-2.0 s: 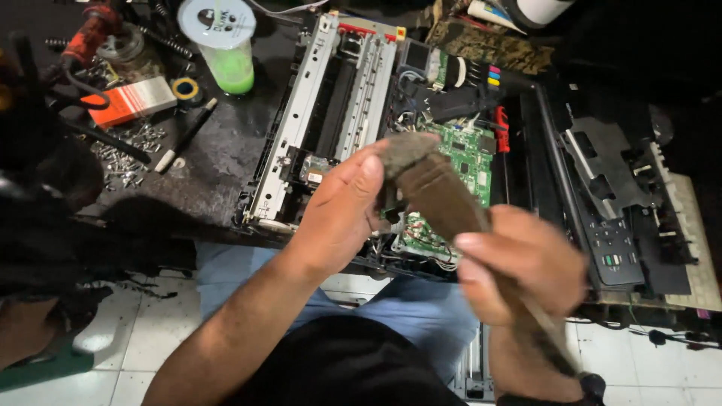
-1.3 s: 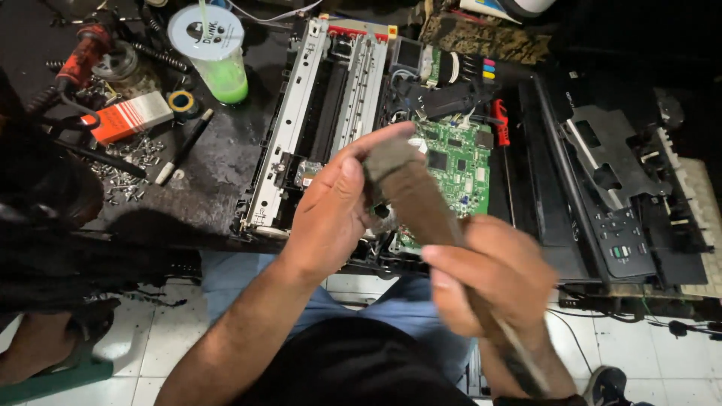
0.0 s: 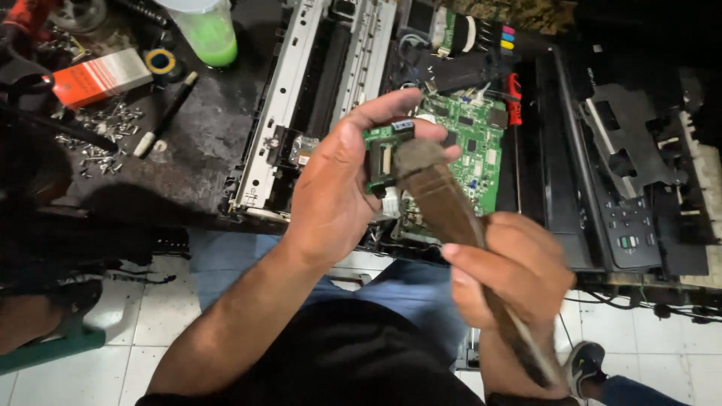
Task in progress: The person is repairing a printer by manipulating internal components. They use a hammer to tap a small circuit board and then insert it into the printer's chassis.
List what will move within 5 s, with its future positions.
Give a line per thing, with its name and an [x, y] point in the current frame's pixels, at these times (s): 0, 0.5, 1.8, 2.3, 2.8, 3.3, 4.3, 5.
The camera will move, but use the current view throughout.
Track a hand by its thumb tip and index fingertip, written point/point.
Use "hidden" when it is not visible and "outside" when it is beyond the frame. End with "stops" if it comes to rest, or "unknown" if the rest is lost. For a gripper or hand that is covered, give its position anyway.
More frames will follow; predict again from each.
worn wooden paintbrush: [465, 242] [449, 266] [460, 237] [457, 256] [459, 258] [436, 280] [446, 263] [457, 205]
small green circuit board: [387, 156] [388, 152] [382, 166] [388, 165] [392, 158] [389, 158] [389, 166] [392, 182]
left hand: [349, 128]/[413, 99] [359, 128]/[415, 102] [352, 141]/[399, 126] [367, 145]/[420, 130] [376, 144]/[421, 127] [370, 140]/[412, 114] [358, 141]/[407, 124] [353, 149]/[404, 121]
right hand: [454, 264]/[447, 253] [439, 278]/[428, 266] [443, 260]/[440, 248] [444, 266]/[434, 261] [452, 266]/[439, 261] [424, 287]/[420, 279] [439, 268]/[429, 269] [403, 209]/[436, 198]

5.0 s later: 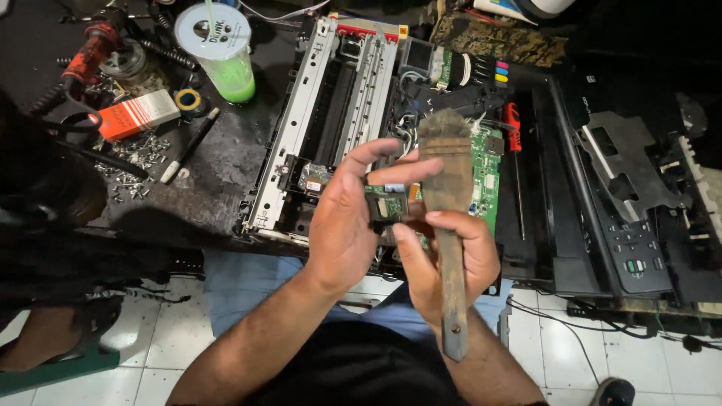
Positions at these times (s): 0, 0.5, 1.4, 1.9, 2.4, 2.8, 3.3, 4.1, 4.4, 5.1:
worn wooden paintbrush: [449, 226] [411, 233] [413, 294] [413, 274] [411, 288] [418, 284] [416, 279] [454, 284] [426, 290] [425, 278]
small green circuit board: [387, 204] [369, 228] [353, 196] [348, 195] [327, 195] [327, 195] [332, 194] [334, 202] [331, 200] [347, 206]
left hand: [348, 175]/[396, 150] [351, 185]/[365, 153] [328, 187]/[386, 156] [326, 181]/[381, 165] [300, 172]/[358, 162] [300, 179]/[358, 167] [307, 181]/[363, 170] [305, 188]/[370, 171] [309, 177]/[364, 164] [335, 182]/[393, 177]
right hand: [399, 230]/[429, 219] [369, 259]/[384, 241] [406, 321]/[392, 308] [404, 294]/[393, 287] [401, 303]/[388, 298] [412, 307]/[399, 301] [405, 299]/[394, 288] [442, 315]/[425, 303] [413, 305]/[403, 300] [409, 307]/[397, 292]

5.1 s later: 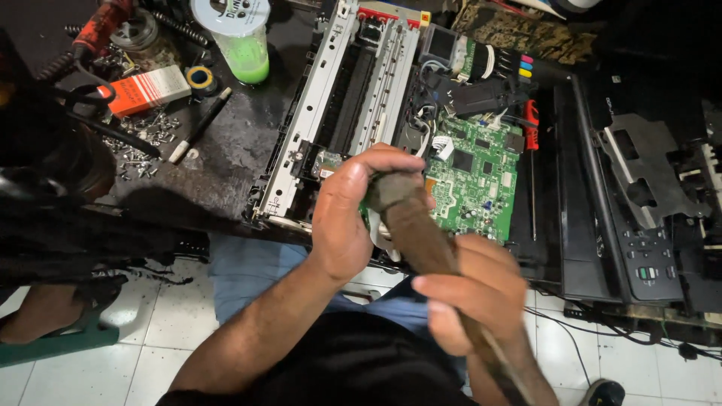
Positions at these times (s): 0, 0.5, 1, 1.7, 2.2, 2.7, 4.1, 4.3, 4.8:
worn wooden paintbrush: [446, 276] [441, 287] [420, 280] [396, 262] [417, 285] outside [671, 163] [635, 161] [635, 161]
small green circuit board: [368, 197] [367, 190] [356, 199] [344, 198] [350, 184] [343, 170] [350, 165] [354, 164] [348, 175]
left hand: [358, 171]/[417, 169] [314, 172]/[414, 164] [315, 185]/[403, 155] [308, 191]/[376, 142] [306, 175]/[372, 138] [335, 170]/[347, 115] [341, 148]/[361, 120] [346, 137]/[364, 113] [335, 133]/[342, 112]
right hand: [429, 306]/[415, 288] [431, 303]/[416, 299] [406, 308]/[395, 288] [389, 273]/[382, 273] [411, 294]/[396, 288] [636, 281]/outside [638, 177]/[666, 149] [573, 167]/[592, 137] [345, 197]/[340, 181]

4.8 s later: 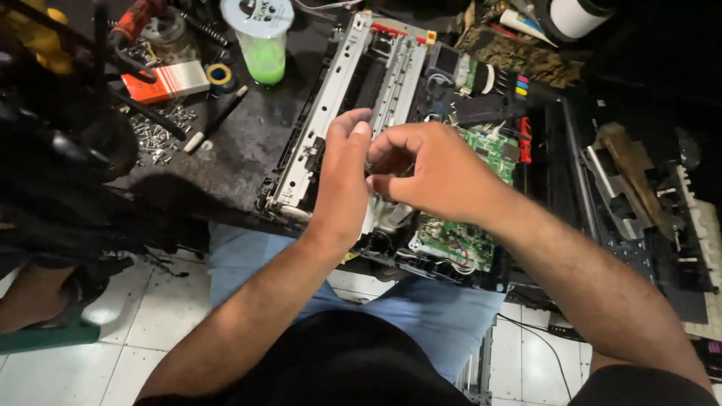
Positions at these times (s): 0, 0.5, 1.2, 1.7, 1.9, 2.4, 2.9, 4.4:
small green circuit board: [370, 167] [341, 144] [353, 141] [356, 145] [356, 149] [361, 155] [352, 144] [348, 154]
left hand: [362, 128]/[365, 111] [340, 168]/[333, 108] [344, 162]/[343, 113] [353, 171]/[337, 126] [353, 173]/[338, 129] [356, 177]/[342, 132] [353, 171]/[332, 127] [314, 174]/[314, 166]
right hand: [368, 186]/[364, 172] [356, 152]/[354, 152] [361, 148]/[352, 126] [363, 169]/[357, 126] [365, 178]/[354, 130] [399, 134]/[383, 121] [365, 155]/[354, 127] [349, 167]/[342, 145]

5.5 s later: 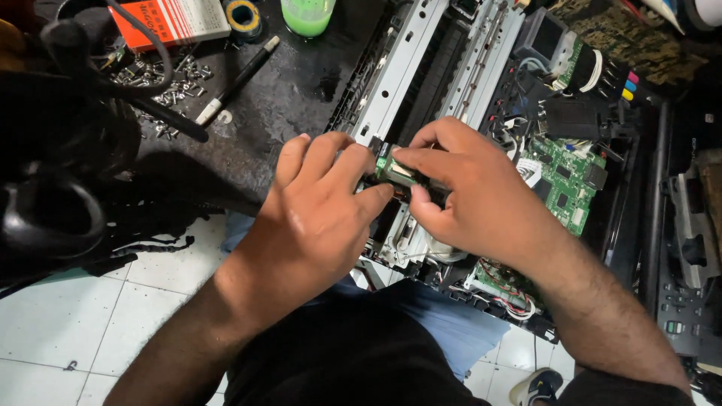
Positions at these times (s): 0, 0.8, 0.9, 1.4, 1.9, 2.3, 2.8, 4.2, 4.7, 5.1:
left hand: [362, 198]/[387, 191] [355, 197]/[386, 187] [355, 200]/[384, 186] [344, 206]/[371, 170] [337, 203]/[355, 170] [373, 175]/[377, 170] [379, 167]/[375, 174] [363, 166]/[383, 172] [366, 171]/[392, 171] [362, 185]/[387, 187]
right hand: [412, 186]/[388, 156] [409, 193]/[389, 158] [412, 191]/[387, 157] [410, 194]/[389, 165] [405, 210]/[396, 152] [435, 208]/[424, 173] [426, 204]/[418, 180] [430, 211]/[415, 192] [423, 224]/[413, 183] [424, 235]/[411, 195]

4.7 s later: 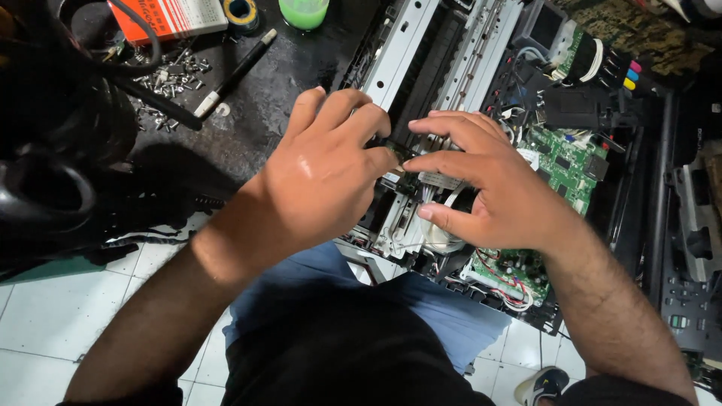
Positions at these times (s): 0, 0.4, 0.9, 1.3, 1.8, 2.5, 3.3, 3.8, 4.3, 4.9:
left hand: [359, 160]/[385, 160] [356, 173]/[380, 175] [362, 158]/[373, 166] [367, 160]/[380, 164] [367, 169]/[378, 160] [368, 169]/[379, 173] [377, 153]/[367, 172] [372, 141]/[379, 166] [356, 137]/[380, 159] [371, 129]/[377, 154]
right hand: [417, 213]/[407, 172] [418, 224]/[404, 184] [417, 227]/[401, 183] [421, 221]/[401, 181] [415, 218]/[399, 175] [408, 219]/[397, 180] [412, 195]/[415, 175] [403, 180]/[416, 179] [408, 170]/[420, 175] [400, 182]/[418, 176]

